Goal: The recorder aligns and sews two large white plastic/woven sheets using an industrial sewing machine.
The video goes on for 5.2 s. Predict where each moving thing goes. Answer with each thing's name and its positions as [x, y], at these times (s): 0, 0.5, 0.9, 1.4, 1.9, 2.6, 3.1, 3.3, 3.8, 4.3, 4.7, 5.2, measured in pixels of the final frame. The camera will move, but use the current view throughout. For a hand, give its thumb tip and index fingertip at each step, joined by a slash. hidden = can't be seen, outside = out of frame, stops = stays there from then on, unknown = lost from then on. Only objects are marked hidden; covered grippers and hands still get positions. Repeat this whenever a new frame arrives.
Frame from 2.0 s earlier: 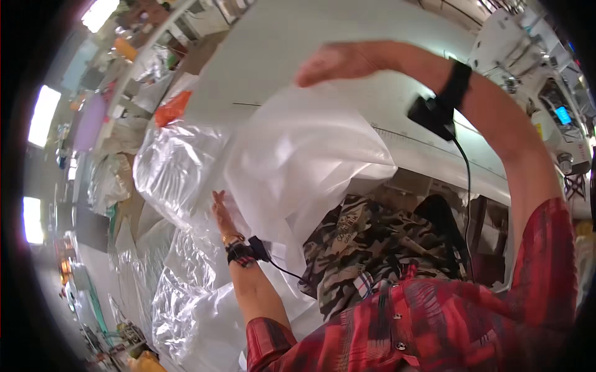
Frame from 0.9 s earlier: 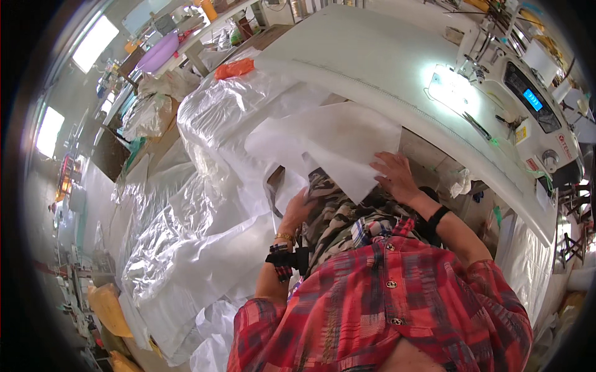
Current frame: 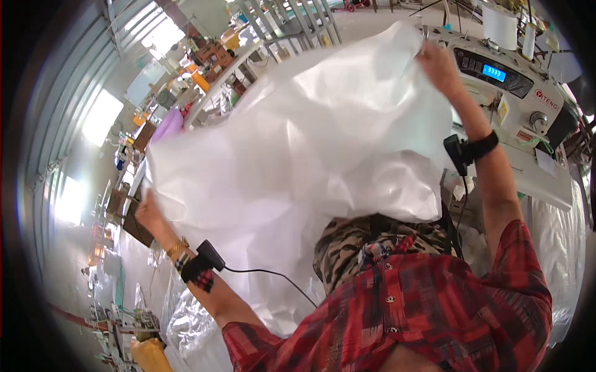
white woven sheet: [293, 167] [301, 177] [320, 176] [341, 189] [350, 183] [355, 189] [353, 183] [347, 181] [355, 183] [348, 177] [340, 177] [338, 177]
clear plastic sheet: [242, 182] [242, 182] [242, 182] [242, 182] [242, 182] [239, 172] [235, 172] [233, 170] [238, 167] [241, 168] [235, 191] [240, 204]
left hand: [153, 192]/[154, 200] [201, 196]/[199, 202] [248, 208]/[244, 209] [276, 199]/[275, 196] [260, 179]/[257, 176] [253, 173]/[253, 176] [245, 171]/[248, 175] [253, 174]/[243, 175] [236, 169]/[239, 169] [260, 174]/[263, 179] [255, 158]/[259, 161] [285, 143]/[281, 154]
right hand: [413, 52]/[412, 50] [348, 138]/[339, 126] [328, 121]/[332, 96] [343, 124]/[342, 102] [346, 125]/[342, 101] [348, 124]/[345, 100] [347, 125]/[342, 102] [343, 124]/[339, 100] [354, 122]/[345, 101] [349, 122]/[342, 104] [343, 116]/[343, 104] [327, 149]/[313, 114]

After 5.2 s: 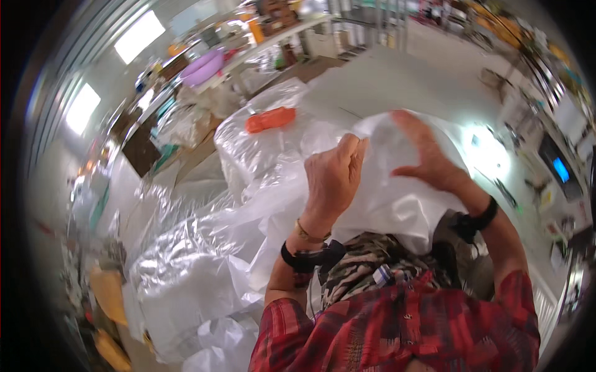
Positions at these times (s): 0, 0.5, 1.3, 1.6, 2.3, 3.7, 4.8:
white woven sheet: [386, 195] [442, 202] stops
clear plastic sheet: [279, 200] [422, 248] [399, 197] [406, 194] [412, 196] [422, 205] [406, 194]
left hand: [360, 143]/[350, 155] [284, 47]/[276, 68] [342, 105]/[338, 116] [351, 101]/[344, 111] [354, 106]/[346, 116] [451, 123]/[440, 126] [441, 122]/[436, 118]
right hand: [394, 166]/[396, 120] [472, 254]/[472, 253] [490, 203]/[492, 198] [486, 202]/[487, 196] [486, 220]/[490, 212] [462, 195]/[465, 183] [456, 215]/[453, 206]

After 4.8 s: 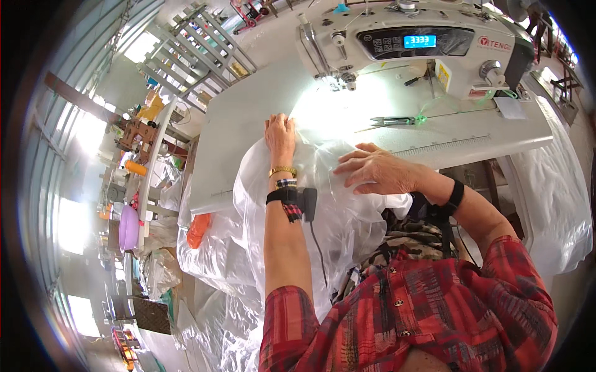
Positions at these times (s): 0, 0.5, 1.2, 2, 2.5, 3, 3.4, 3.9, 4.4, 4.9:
clear plastic sheet: [317, 205] [332, 185] [365, 189] [400, 210] [395, 213] [390, 215] [382, 219] [386, 227] [376, 218] [366, 223]
left hand: [292, 121]/[285, 123] [304, 110]/[293, 117] [356, 125]/[342, 132] [397, 138]/[379, 144] [385, 137]/[376, 153] [399, 153]/[387, 145] [385, 148]/[374, 136] [446, 162]/[409, 132] [398, 124]/[381, 144] [381, 132]/[382, 138]
right hand: [357, 194]/[350, 186] [417, 150]/[415, 130] [419, 138]/[420, 128] [443, 160]/[440, 143] [444, 149]/[440, 154] [430, 141]/[430, 140] [435, 139]/[431, 139] [425, 145]/[427, 122] [404, 162]/[403, 168] [405, 172]/[397, 151]

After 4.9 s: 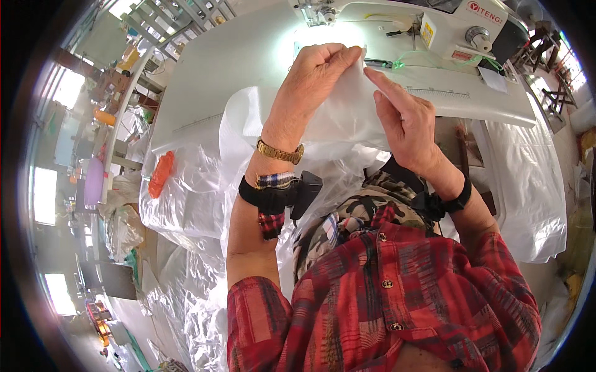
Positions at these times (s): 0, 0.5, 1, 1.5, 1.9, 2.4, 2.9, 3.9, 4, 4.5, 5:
white woven sheet: [331, 163] [331, 163] [331, 163] [331, 163] [318, 128] [318, 135] [305, 134] [302, 124] [300, 124] [297, 130] [281, 138]
clear plastic sheet: [331, 149] [322, 149] [297, 151] [317, 137] [312, 140] [312, 146] [302, 148] [293, 142] [291, 142] [279, 163] [262, 162]
thread snips: [379, 63] [379, 63] [379, 63] [369, 46] [379, 48] stops
left hand: [356, 55]/[357, 66] [345, 52]/[343, 71] [302, 24]/[290, 24] [331, 55]/[327, 52] [328, 54]/[318, 54] [320, 52]/[315, 47] [335, 82]/[324, 61] [319, 76]/[318, 57] [317, 71]/[313, 56] [305, 112]/[294, 86] [273, 226]/[271, 224]
right hand: [378, 97]/[371, 70] [366, 102]/[354, 80] [340, 136]/[339, 129] [368, 60]/[366, 56] [334, 62]/[332, 57] [328, 63]/[327, 58] [329, 63]/[333, 60] [326, 68]/[333, 62] [326, 68]/[333, 61] [336, 64]/[336, 58] [351, 134]/[352, 131]

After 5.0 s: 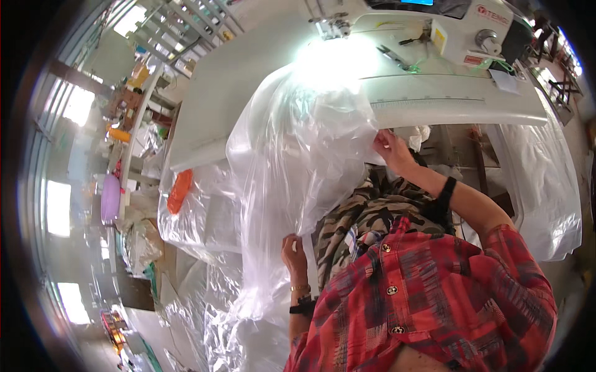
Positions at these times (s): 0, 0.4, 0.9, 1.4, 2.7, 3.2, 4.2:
white woven sheet: [303, 153] [298, 154] [314, 157] [305, 168] [299, 180] [315, 167] [300, 163]
clear plastic sheet: [284, 177] [286, 186] [283, 173] [279, 189] [251, 191] [259, 196] [271, 176]
left hand: [296, 239]/[294, 237] [216, 278]/[218, 276] [330, 214]/[330, 203] [343, 222]/[339, 212] [282, 262]/[276, 261] [299, 190]/[297, 191] [245, 172]/[243, 184]
right hand: [371, 146]/[372, 143] [375, 130]/[381, 120] [377, 169]/[366, 183] [361, 159]/[347, 174] [357, 174]/[361, 182] [360, 175]/[368, 175] [317, 146]/[311, 153]

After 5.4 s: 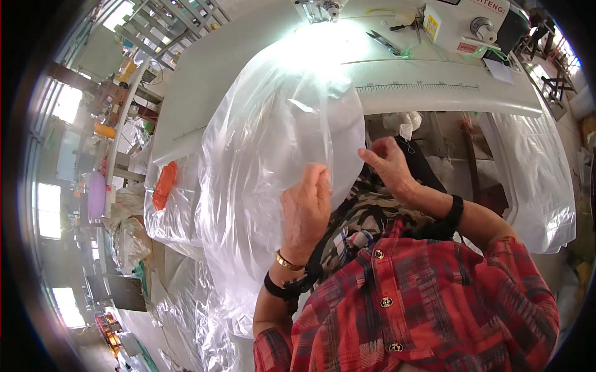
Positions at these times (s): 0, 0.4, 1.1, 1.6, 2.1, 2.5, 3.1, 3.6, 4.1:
white woven sheet: [298, 149] [288, 149] [271, 175] [257, 148] [272, 178] [274, 161] [284, 124] [280, 91] [256, 111]
clear plastic sheet: [261, 177] [256, 179] [252, 203] [238, 178] [254, 206] [259, 188] [272, 146] [261, 119] [238, 148]
left hand: [323, 170]/[321, 172] [336, 174]/[335, 174] [333, 185]/[329, 188] [298, 194]/[297, 190] [331, 212]/[331, 207] [333, 215]/[335, 199] [331, 187]/[339, 180] [328, 95]/[330, 102] [316, 81]/[308, 71]
right hand: [361, 150]/[372, 147] [343, 191]/[345, 195] [331, 227]/[328, 221] [280, 188]/[273, 185] [342, 97]/[336, 87] [332, 67]/[327, 67] [325, 66]/[330, 61] [328, 70]/[332, 68] [334, 70]/[332, 69]

